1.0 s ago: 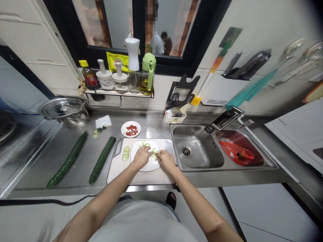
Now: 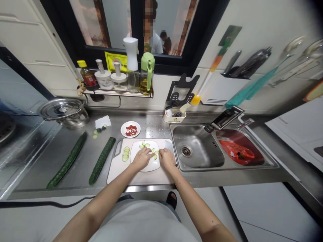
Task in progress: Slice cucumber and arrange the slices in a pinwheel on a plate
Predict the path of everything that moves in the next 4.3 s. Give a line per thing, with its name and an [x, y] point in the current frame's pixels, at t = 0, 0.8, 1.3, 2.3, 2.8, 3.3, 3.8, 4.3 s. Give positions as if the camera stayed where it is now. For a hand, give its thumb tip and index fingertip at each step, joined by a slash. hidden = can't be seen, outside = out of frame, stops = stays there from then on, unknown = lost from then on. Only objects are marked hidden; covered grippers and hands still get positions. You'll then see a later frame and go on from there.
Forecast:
cucumber slice: [125, 158] [125, 158] [125, 158] [125, 158] [124, 157] [126, 156] [133, 156] [139, 154]
left hand: [149, 156]/[155, 155] [149, 156]/[155, 154] [147, 155]/[155, 152] [126, 156]/[127, 152] [125, 158]/[122, 157] [126, 155]/[125, 155] [134, 154]/[132, 152] [135, 150]/[137, 149]
right hand: [160, 153]/[159, 153] [161, 153]/[161, 151] [160, 153]/[161, 150] [164, 155]/[164, 151] [161, 156]/[160, 153] [156, 156]/[155, 154] [137, 152]/[136, 152] [143, 151]/[143, 153]

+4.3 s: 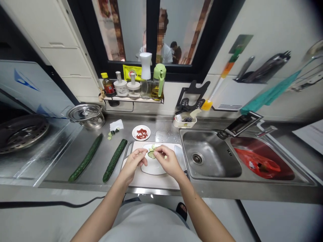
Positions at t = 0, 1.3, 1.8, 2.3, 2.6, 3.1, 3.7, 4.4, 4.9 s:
cucumber slice: [151, 154] [153, 154] [154, 164] stops
left hand: [147, 151]/[148, 151] [154, 157]/[152, 149] [150, 164]/[152, 159] [150, 165]/[152, 162] stops
right hand: [154, 152]/[154, 154] [155, 157]/[155, 161] [157, 166]/[156, 169] [156, 166]/[155, 167] [155, 167]/[154, 168] [155, 168]/[154, 169] [157, 169]/[153, 168] stops

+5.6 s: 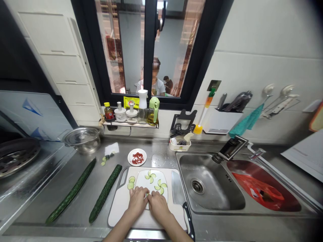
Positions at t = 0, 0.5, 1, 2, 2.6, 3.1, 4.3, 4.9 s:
cucumber slice: [147, 195] [147, 195] [147, 194] [148, 203] stops
cucumber slice: [131, 186] [131, 186] [131, 186] hidden [144, 184] [144, 183] [143, 185] [146, 189]
left hand: [146, 195]/[149, 194] [146, 196]/[149, 193] [127, 191]/[125, 188] unknown
right hand: [153, 199]/[148, 198] [152, 199]/[148, 196] [152, 198]/[150, 199] [156, 191]/[153, 189] [147, 180]/[146, 181] [146, 184]/[146, 185] [147, 185]/[148, 187] [150, 187]/[150, 188]

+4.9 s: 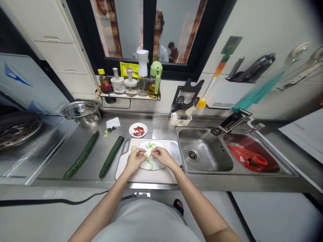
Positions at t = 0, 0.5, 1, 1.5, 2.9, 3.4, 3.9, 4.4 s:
cucumber slice: [148, 154] [149, 160] [149, 162] [150, 163] [151, 162] [151, 163] [152, 163] [148, 161]
left hand: [146, 156]/[146, 152] [145, 162]/[146, 161] [146, 162]/[146, 161] [149, 167]/[151, 164] [150, 167]/[151, 165] [150, 166]/[150, 165] [150, 165]/[150, 166] [138, 158]/[139, 160]
right hand: [152, 154]/[152, 154] [152, 160]/[152, 161] [153, 161]/[153, 161] [154, 160]/[153, 161] [153, 162]/[153, 164] [154, 161]/[153, 163] [154, 162]/[153, 164] [164, 160]/[161, 159]

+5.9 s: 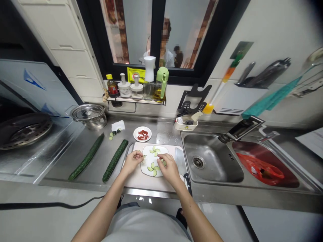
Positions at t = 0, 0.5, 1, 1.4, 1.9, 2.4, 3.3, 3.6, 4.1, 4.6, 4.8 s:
right hand: [160, 159]/[157, 157] [150, 159]/[149, 162] [149, 159]/[148, 162] [149, 162]/[147, 163] [149, 159]/[148, 161] [148, 158]/[147, 161] [149, 158]/[147, 156] [148, 160]/[147, 158] stops

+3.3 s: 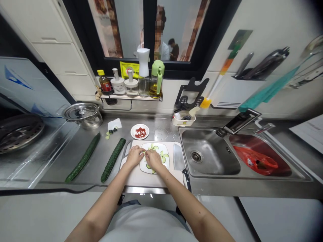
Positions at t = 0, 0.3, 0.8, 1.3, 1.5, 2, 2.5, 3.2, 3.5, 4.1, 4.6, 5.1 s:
cucumber slice: hidden hidden hidden hidden hidden hidden [135, 148] [137, 150] [138, 151] [143, 152] stops
left hand: [143, 153]/[145, 151] [143, 153]/[145, 151] [144, 153]/[145, 150] [144, 153]/[145, 150] [144, 153]/[145, 150] [144, 153]/[146, 150] [137, 150]/[137, 146] [135, 150]/[134, 149] [137, 149]/[136, 147] [141, 150]/[142, 148] [144, 153]/[144, 146] [142, 152]/[141, 149]
right hand: [147, 155]/[145, 154] [147, 158]/[145, 156] [146, 158]/[146, 157] [146, 158]/[146, 156] [146, 158]/[146, 157] [147, 158]/[147, 157] [149, 155]/[148, 153] [155, 156]/[153, 157] [153, 154]/[151, 152] [146, 151]/[145, 153] [147, 152]/[147, 154] [148, 151]/[149, 151]

